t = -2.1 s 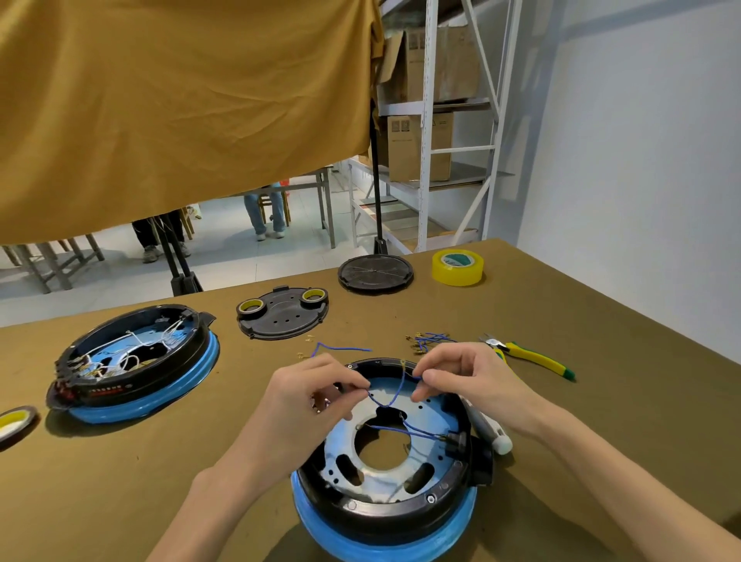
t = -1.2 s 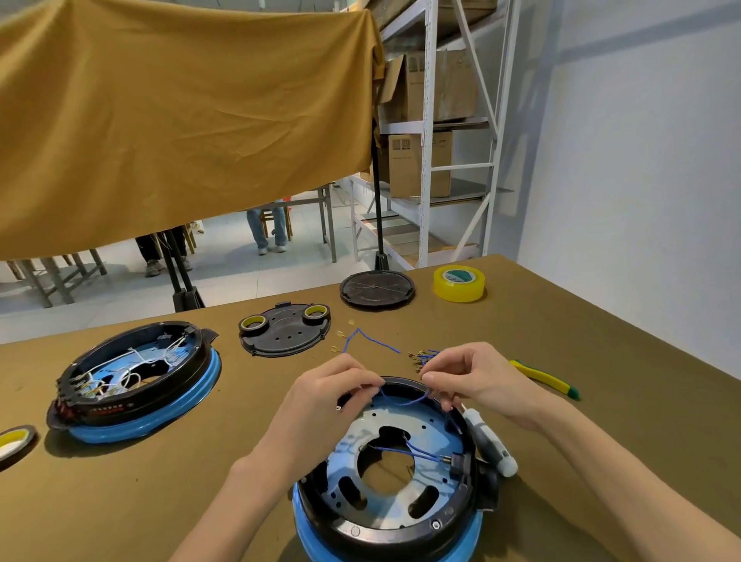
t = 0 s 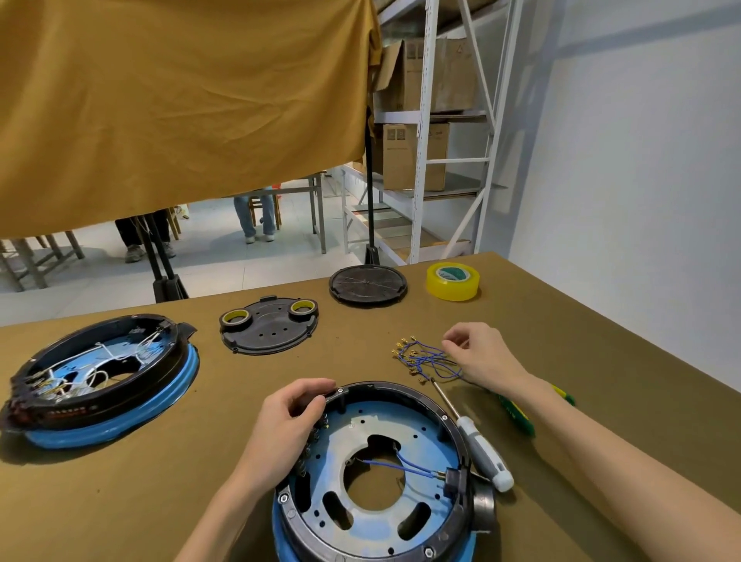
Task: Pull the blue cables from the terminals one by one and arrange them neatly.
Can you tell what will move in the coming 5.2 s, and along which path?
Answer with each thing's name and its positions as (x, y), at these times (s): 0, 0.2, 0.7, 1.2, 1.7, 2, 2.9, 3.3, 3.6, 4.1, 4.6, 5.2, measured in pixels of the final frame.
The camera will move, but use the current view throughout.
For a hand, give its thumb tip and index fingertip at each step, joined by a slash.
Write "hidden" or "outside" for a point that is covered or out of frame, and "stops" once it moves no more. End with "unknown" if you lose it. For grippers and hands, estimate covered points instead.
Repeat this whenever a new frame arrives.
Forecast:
black ring housing with blue base: (375, 479) (374, 483) (373, 488) (364, 485) (363, 484) (362, 484) (362, 486) (361, 486) (363, 486) (366, 489) stops
short blue cable: (399, 467) (399, 467) (405, 465) (408, 457) (407, 456) (407, 457) (405, 456) (404, 456) (383, 431) (384, 377) (427, 353) hidden
left hand: (320, 396)/(335, 384) (318, 395)/(334, 384) (407, 462)/(405, 455) (429, 465)/(435, 458) (433, 460)/(432, 454) (431, 459)/(430, 455) (431, 458)/(429, 456) (428, 455)/(427, 455) (413, 430)/(421, 427) (378, 391)/(367, 362) (415, 446)/(417, 446) (424, 461)/(430, 458)
right hand: (444, 342)/(440, 344) (396, 375)/(393, 378) (385, 372)/(404, 399) (373, 370)/(393, 400) (375, 369)/(395, 398) (374, 370)/(394, 399) (373, 371)/(395, 400) (372, 371)/(395, 401) (379, 367)/(396, 395) (393, 367)/(392, 376) (443, 337)/(440, 348) (409, 373)/(405, 400)

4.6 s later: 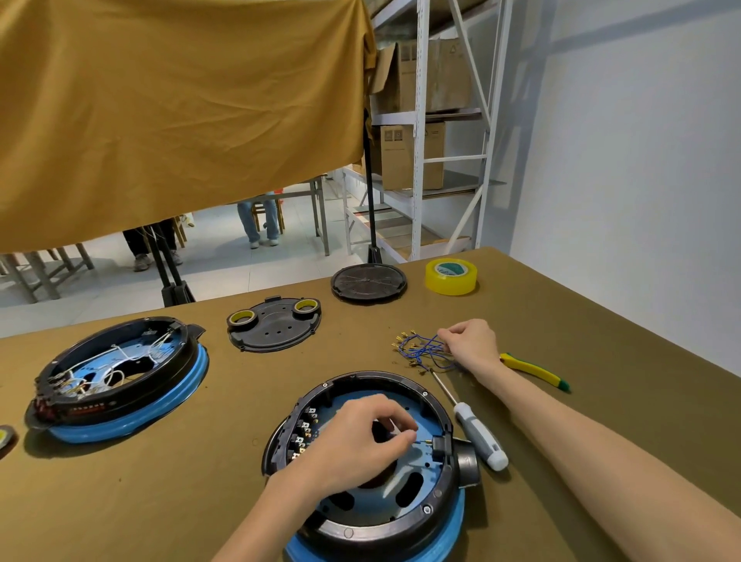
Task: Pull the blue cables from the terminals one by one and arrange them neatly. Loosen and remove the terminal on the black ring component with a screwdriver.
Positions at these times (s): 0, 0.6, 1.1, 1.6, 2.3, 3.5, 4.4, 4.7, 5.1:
short blue cable: (405, 437) (405, 439) (404, 439) (402, 438) (392, 418) (419, 343) hidden hidden hidden
left hand: (413, 429)/(414, 429) (421, 443)/(428, 439) (424, 437)/(423, 441) (423, 437)/(424, 441) (408, 416)/(414, 417) (385, 355)/(370, 380) (384, 357)/(379, 373) (325, 390)/(338, 368) (320, 386)/(323, 373)
right hand: (440, 328)/(438, 339) (406, 362)/(404, 388) (406, 366)/(419, 396) (405, 365)/(417, 395) (407, 366)/(419, 396) (432, 334)/(428, 336) (399, 349)/(398, 349) (392, 382)/(387, 379) (403, 389)/(400, 391)

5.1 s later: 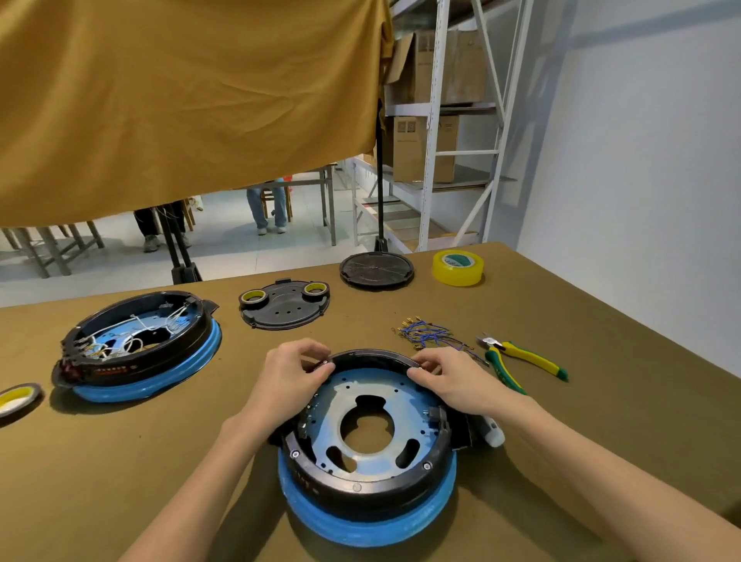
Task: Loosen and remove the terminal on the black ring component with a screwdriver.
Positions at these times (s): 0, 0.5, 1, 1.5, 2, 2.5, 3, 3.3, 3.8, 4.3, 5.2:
black ring housing with blue base: (367, 443) (373, 427) (362, 394) (367, 388) stops
gray-handled screwdriver: (487, 428) (487, 428) (467, 399) (451, 378) (482, 392) (458, 434) (484, 438) (479, 437) (475, 436) (479, 440) (481, 403)
left hand: (330, 360)/(332, 349) (315, 397)/(323, 422) (349, 408)/(340, 411) (397, 414)/(388, 392) (394, 413)/(387, 392) (398, 408)/(396, 386) stops
right hand: (408, 367)/(405, 370) (344, 386)/(354, 384) (374, 425)/(382, 405) (451, 366)/(454, 352) (480, 395)/(474, 396) (436, 416)/(468, 444) (443, 407)/(475, 450) (435, 409)/(469, 445) (432, 410)/(471, 450) (430, 422)/(466, 446) (433, 386)/(457, 414)

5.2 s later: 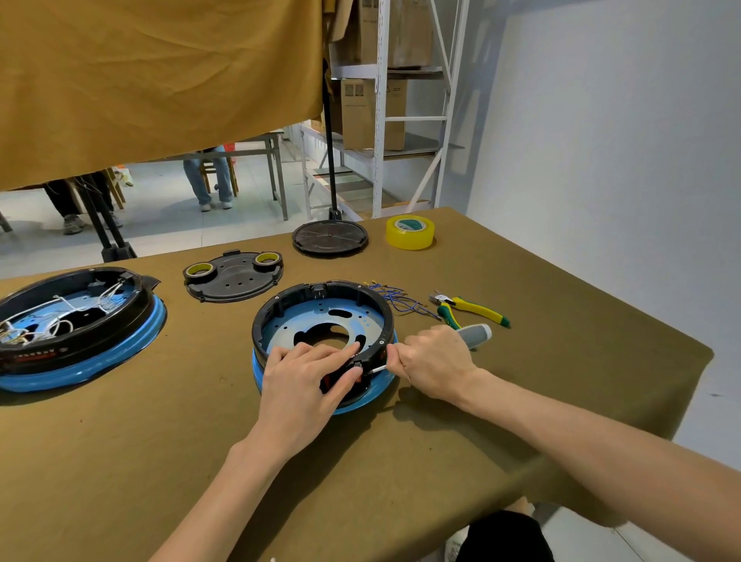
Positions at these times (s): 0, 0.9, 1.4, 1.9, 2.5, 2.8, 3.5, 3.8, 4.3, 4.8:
gray-handled screwdriver: (434, 350) (427, 331) (416, 335) (412, 319) (412, 329) (410, 352) (410, 369) (444, 372) stops
left hand: (356, 366)/(355, 343) (356, 363)/(356, 342) (351, 363)/(354, 343) (349, 363)/(352, 344) (348, 362)/(351, 345) (346, 362)/(351, 346) (345, 362)/(350, 347) (347, 362)/(351, 347) (345, 365)/(348, 350) (333, 363)/(346, 350)
right hand: (389, 339)/(413, 364) (375, 333)/(387, 333) (368, 335)/(381, 339) (358, 359)/(382, 343) (366, 376)/(379, 343) (364, 378)/(372, 348) (370, 392)/(370, 328) (407, 369)/(417, 359) (394, 377)/(395, 355) (334, 395)/(365, 395)

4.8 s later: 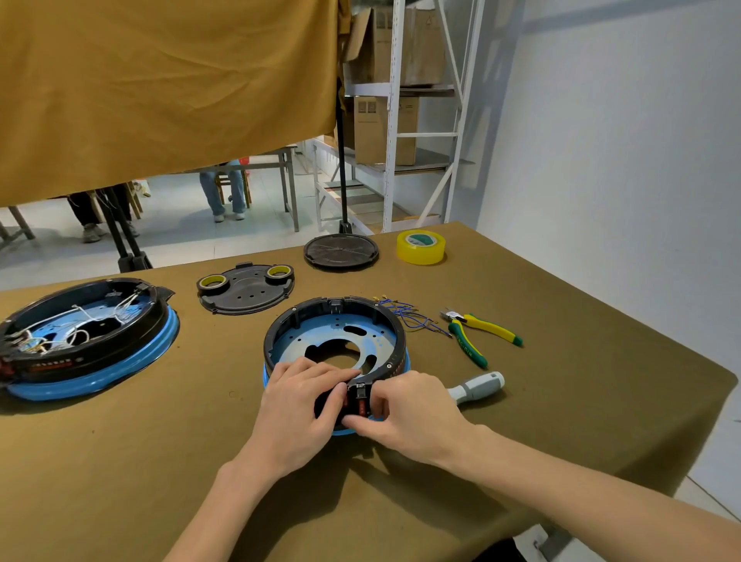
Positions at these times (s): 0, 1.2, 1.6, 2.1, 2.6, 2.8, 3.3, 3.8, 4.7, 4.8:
gray-handled screwdriver: (457, 394) (457, 394) (457, 394) (464, 409) (422, 385) (425, 382) (430, 364) (425, 338) (420, 333) (415, 332)
black and red switch terminal: (361, 406) (412, 349) (411, 334) stops
left hand: (343, 381)/(356, 367) (349, 374)/(353, 360) (350, 375)/(355, 360) (339, 386)/(344, 359) (339, 384)/(343, 359) (339, 384)/(343, 361) (343, 384)/(346, 361) stops
right hand: (344, 414)/(375, 414) (407, 349)/(415, 343) (402, 335)/(407, 326) (418, 391)/(441, 409) (376, 367)/(397, 390) (382, 362)/(404, 386) (374, 353)/(398, 347) (352, 363)/(392, 349) (357, 381)/(379, 356) (358, 382)/(377, 357)

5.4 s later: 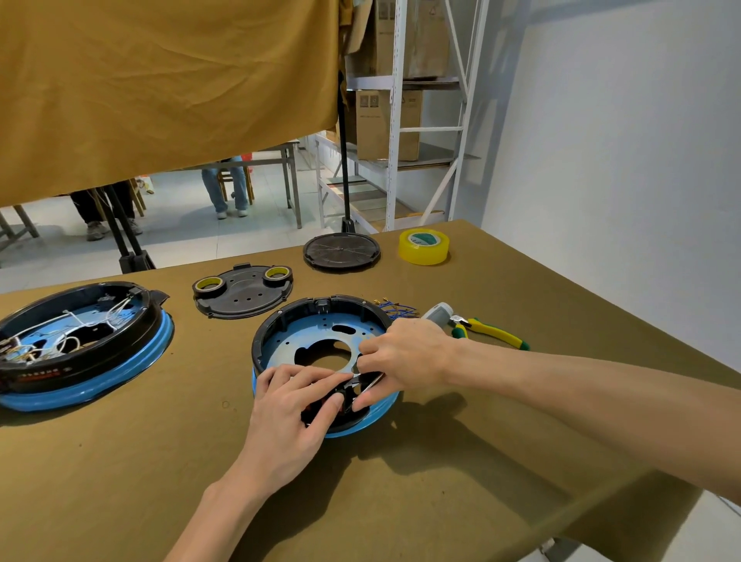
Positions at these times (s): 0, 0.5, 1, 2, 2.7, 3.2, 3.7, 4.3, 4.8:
gray-handled screwdriver: (410, 348) (413, 361) (407, 382) (422, 381) (390, 422) (411, 420) (463, 363) (442, 360) (409, 409)
black and red switch terminal: (343, 406) (343, 406) (343, 406) (343, 406) (339, 409) (367, 398) (431, 344) stops
left hand: (336, 390)/(349, 372) (337, 391)/(347, 371) (336, 388)/(349, 368) (320, 390)/(337, 372) (322, 391)/(338, 378) (325, 391)/(338, 376) (329, 388)/(341, 370) (322, 392)/(326, 368) (319, 400)/(321, 377)
right hand: (352, 398)/(374, 370) (354, 398)/(374, 368) (356, 400)/(364, 371) (375, 397)/(388, 349) (334, 412)/(352, 415) (361, 404)/(372, 412) (428, 345)/(435, 345) (390, 345)/(418, 363) (367, 397)/(376, 412)

